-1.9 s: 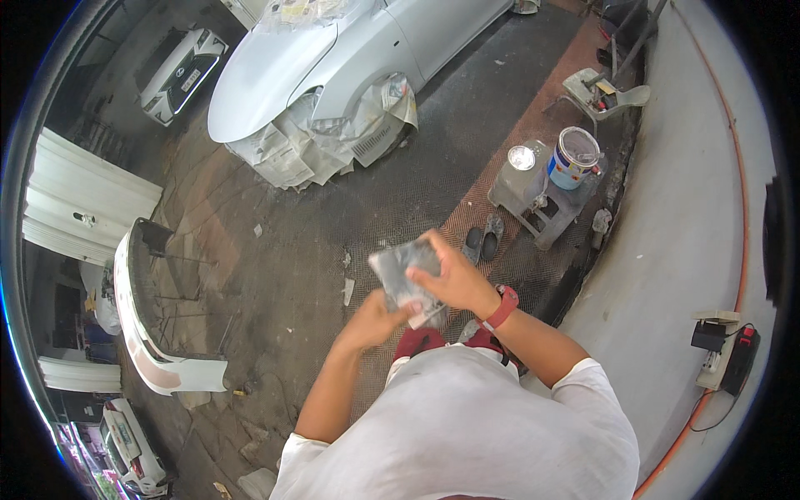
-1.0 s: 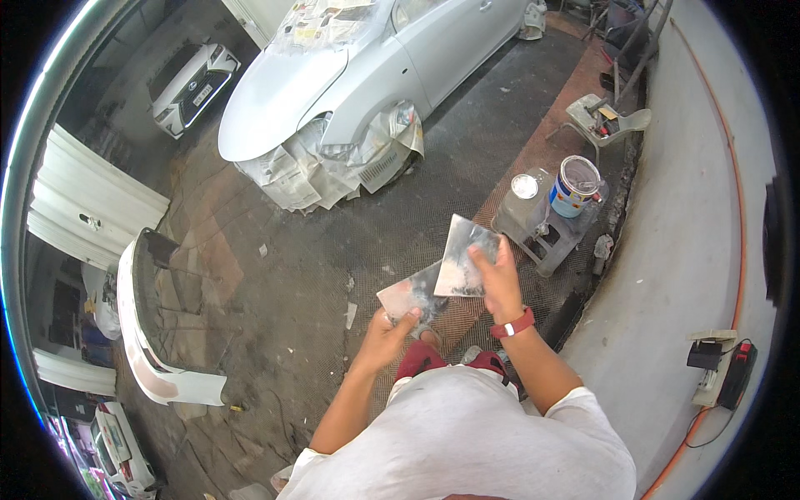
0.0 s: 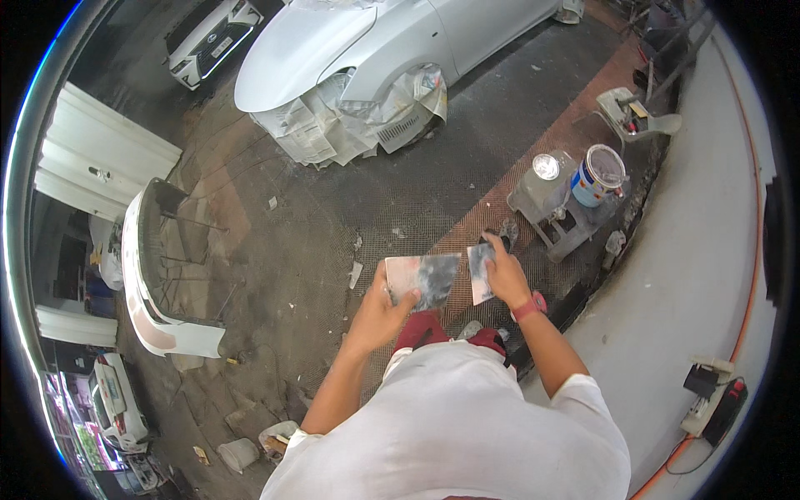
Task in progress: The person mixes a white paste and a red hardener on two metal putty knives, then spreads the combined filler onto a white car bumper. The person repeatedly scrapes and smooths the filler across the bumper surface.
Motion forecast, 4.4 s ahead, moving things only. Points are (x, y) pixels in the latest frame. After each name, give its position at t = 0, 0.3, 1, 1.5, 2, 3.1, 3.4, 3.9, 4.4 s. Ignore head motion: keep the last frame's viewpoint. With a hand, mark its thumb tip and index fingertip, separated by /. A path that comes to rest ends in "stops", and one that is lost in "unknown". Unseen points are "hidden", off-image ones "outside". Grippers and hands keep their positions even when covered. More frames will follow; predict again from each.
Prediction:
metal putty knife: (422, 280) (442, 296) (401, 221) (477, 192) (417, 137) (531, 158) (512, 130) (466, 121) (495, 117)
metal putty knife: (482, 271) (438, 246) (495, 258) (494, 201) (447, 126) (517, 108) (524, 113) (538, 139) (543, 132)
left hand: (415, 288)/(406, 263) (429, 288)/(426, 280) (389, 219)/(387, 215) (473, 196)/(480, 198) (418, 139)/(415, 141) (520, 155)/(516, 130) (511, 125)/(485, 103) (462, 114)/(445, 117) (491, 108)/(471, 109)
right hand: (490, 260)/(488, 246) (446, 272)/(447, 278) (498, 248)/(502, 237) (503, 186)/(512, 180) (456, 139)/(448, 120) (524, 129)/(520, 123) (527, 120)/(524, 121) (541, 135)/(538, 130) (551, 137)/(538, 116)

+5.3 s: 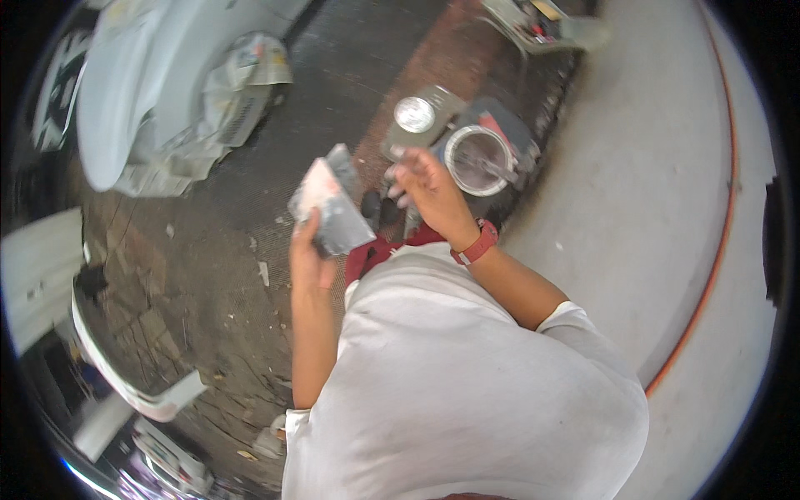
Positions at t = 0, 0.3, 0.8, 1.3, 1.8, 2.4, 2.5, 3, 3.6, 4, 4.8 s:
metal putty knife: (330, 209) (339, 202) (352, 192) (365, 184) (370, 190) (369, 182) (367, 176) (425, 136) (405, 113) (402, 109) (401, 139)
metal putty knife: (340, 169) (351, 175) (372, 162) (393, 156) (399, 162) (390, 156) (391, 148) (392, 109) (385, 94) (378, 93) (430, 120)
long stirring stick: (495, 170) (495, 170) (479, 190) (482, 234) (466, 215) (482, 226) (496, 230) (538, 207) (457, 168) (470, 168) (497, 199)
left hand: (315, 209)/(321, 196) (324, 200)/(334, 192) (329, 187)/(346, 177) (341, 180)/(364, 167) (350, 183)/(377, 172) (350, 178)/(369, 169) (351, 172)/(368, 164) (405, 130)/(408, 122) (384, 107)/(396, 105) (381, 105)/(389, 100) (386, 136)/(406, 128)
right hand: (405, 170)/(400, 158) (522, 173)/(533, 163) (482, 197)/(484, 191) (493, 250)/(495, 239) (467, 224)/(469, 218) (541, 242)/(532, 235) (560, 250)/(548, 242) (617, 257)/(608, 243) (513, 241)/(498, 229) (523, 248)/(515, 238) (520, 211)/(518, 205)

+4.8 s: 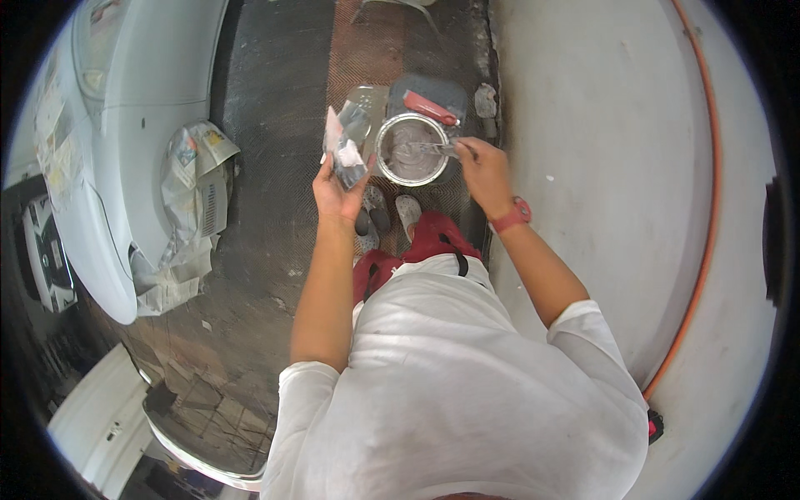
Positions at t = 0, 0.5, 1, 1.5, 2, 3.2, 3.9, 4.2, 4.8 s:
metal putty knife: (342, 150) (346, 157) (354, 166) (359, 146) (355, 130) (347, 189) (285, 214) (263, 282) (268, 337)
metal putty knife: (355, 122) (359, 133) (363, 138) (326, 137) hidden (321, 140) (312, 203) (288, 309) (259, 319)
long stirring stick: (438, 149) (426, 158) (433, 162) (463, 161) (433, 167) hidden (420, 141) stops
left hand: (330, 154)/(342, 140) (333, 164)/(346, 151) (339, 169)/(353, 158) (337, 147)/(341, 140) (336, 132)/(350, 122) (319, 183)/(330, 162) (273, 231)/(269, 223) (255, 299)/(250, 285) (259, 350)/(253, 337)
right hand: (460, 147)/(458, 144) (430, 156)/(430, 154) (470, 149)/(463, 150) (547, 184)/(536, 171) (504, 231)/(489, 227) (374, 137)/(363, 130) (336, 206)/(309, 228) (314, 298)/(288, 329) (281, 314)/(253, 328)

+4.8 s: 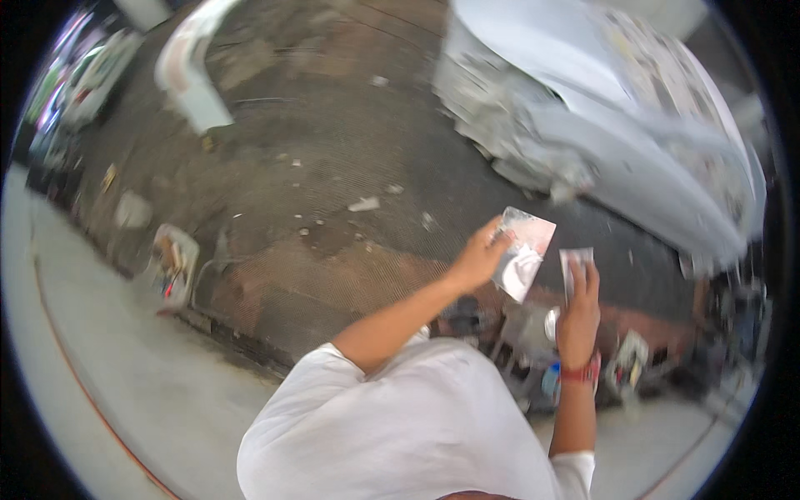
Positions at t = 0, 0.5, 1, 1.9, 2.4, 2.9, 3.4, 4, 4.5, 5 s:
metal putty knife: (521, 252) (526, 241) (578, 342) (547, 344) (510, 322) (444, 294) (422, 292) (437, 297) (428, 308) (429, 308)
metal putty knife: (576, 274) (552, 312) (602, 350) (566, 333) (537, 316) (475, 288) (453, 275) (462, 273) (459, 293) (463, 295)
red hardener tube: (605, 407) (605, 407) (605, 407) (561, 379) (623, 402) (608, 314) (545, 284) (532, 292) (508, 295) (507, 313)
left hand: (511, 233)/(514, 225) (517, 244)/(521, 238) (587, 330)/(580, 329) (550, 330)/(542, 329) (507, 311)/(507, 311) (431, 284)/(442, 280) (403, 285)/(418, 278) (414, 291)/(430, 284) (406, 302)/(423, 293) (411, 301)/(428, 295)
right hand: (569, 299)/(567, 259) (539, 337)/(550, 308) (596, 357)/(598, 350) (554, 395)/(554, 395) (616, 401)/(613, 398) (590, 334)/(589, 322) (548, 308)/(540, 298) (540, 301)/(525, 291) (521, 304)/(508, 316) (522, 306)/(506, 315)

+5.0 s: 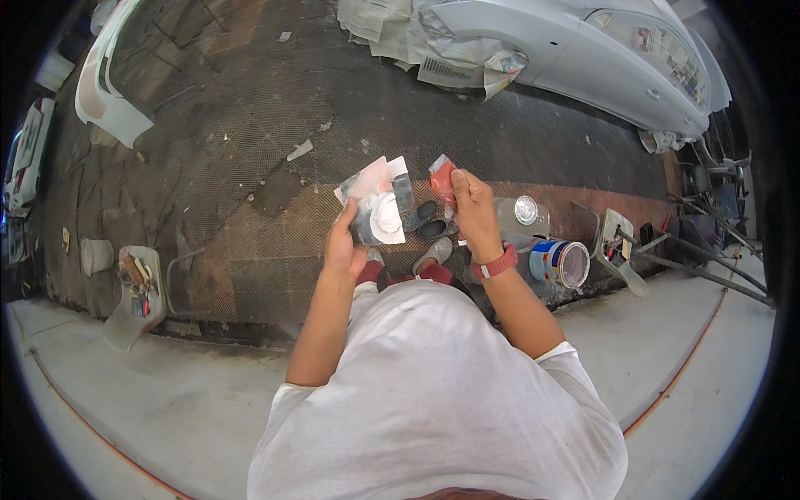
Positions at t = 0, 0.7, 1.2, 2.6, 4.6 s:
metal putty knife: (371, 203) (378, 203) (382, 204) (390, 209) (445, 206)
metal putty knife: (400, 181) (343, 185) (344, 182) (355, 181) (469, 183)
red hardener tube: (444, 184) (434, 187) (416, 189) (411, 190) hidden
left hand: (351, 199)/(367, 191) (358, 194)/(372, 190) (361, 193)/(377, 191) (370, 194)/(385, 194) (436, 202)/(438, 195)
right hand: (456, 172)/(445, 187) (442, 171)/(437, 197) (421, 183)/(423, 197) (417, 188)/(428, 192) (578, 215)/(578, 211)

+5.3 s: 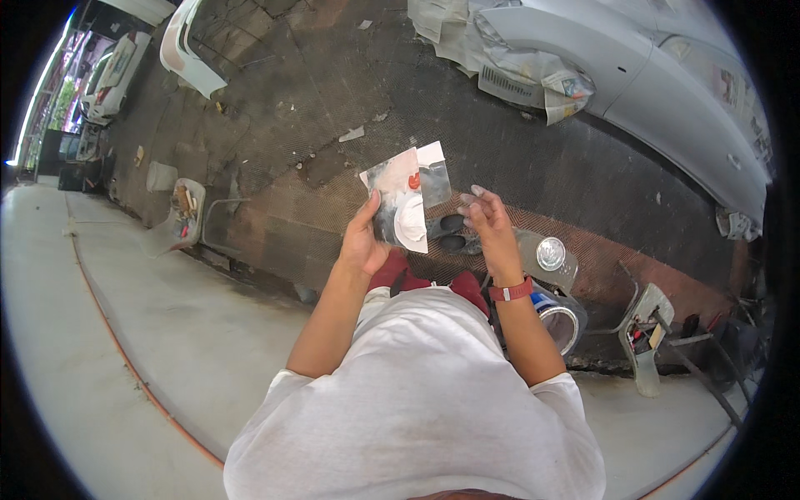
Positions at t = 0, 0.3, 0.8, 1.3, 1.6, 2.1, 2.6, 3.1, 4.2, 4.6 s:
metal putty knife: (396, 200) (359, 176) (350, 160) (450, 206) (462, 219) (473, 232) (542, 265) (542, 265) (539, 271) (534, 263)
metal putty knife: (434, 174) (386, 145) (382, 145) (482, 204) (492, 214) (503, 225) (574, 264) (529, 222) (535, 226) (526, 220)
red hardener tube: hidden hidden hidden (573, 330) (571, 328) (612, 332) (629, 298) (602, 285) (597, 282) (619, 286)
left hand: (371, 188)/(395, 180) (334, 167)/(356, 160) (329, 143)/(344, 146) (445, 187)/(449, 188) (460, 199)/(465, 199) (473, 215)/(472, 212) (541, 245)/(539, 247) (541, 247)/(538, 248) (542, 256)/(537, 256) (535, 248)/(527, 251)
right hand: (474, 203)/(473, 189) (433, 180)/(437, 172) (580, 245)/(580, 243) (592, 354)/(592, 359) (565, 331)/(573, 336) (608, 329)/(612, 325) (613, 297)/(601, 291) (588, 283)/(581, 280) (585, 281)/(580, 284) (613, 284)/(606, 281)

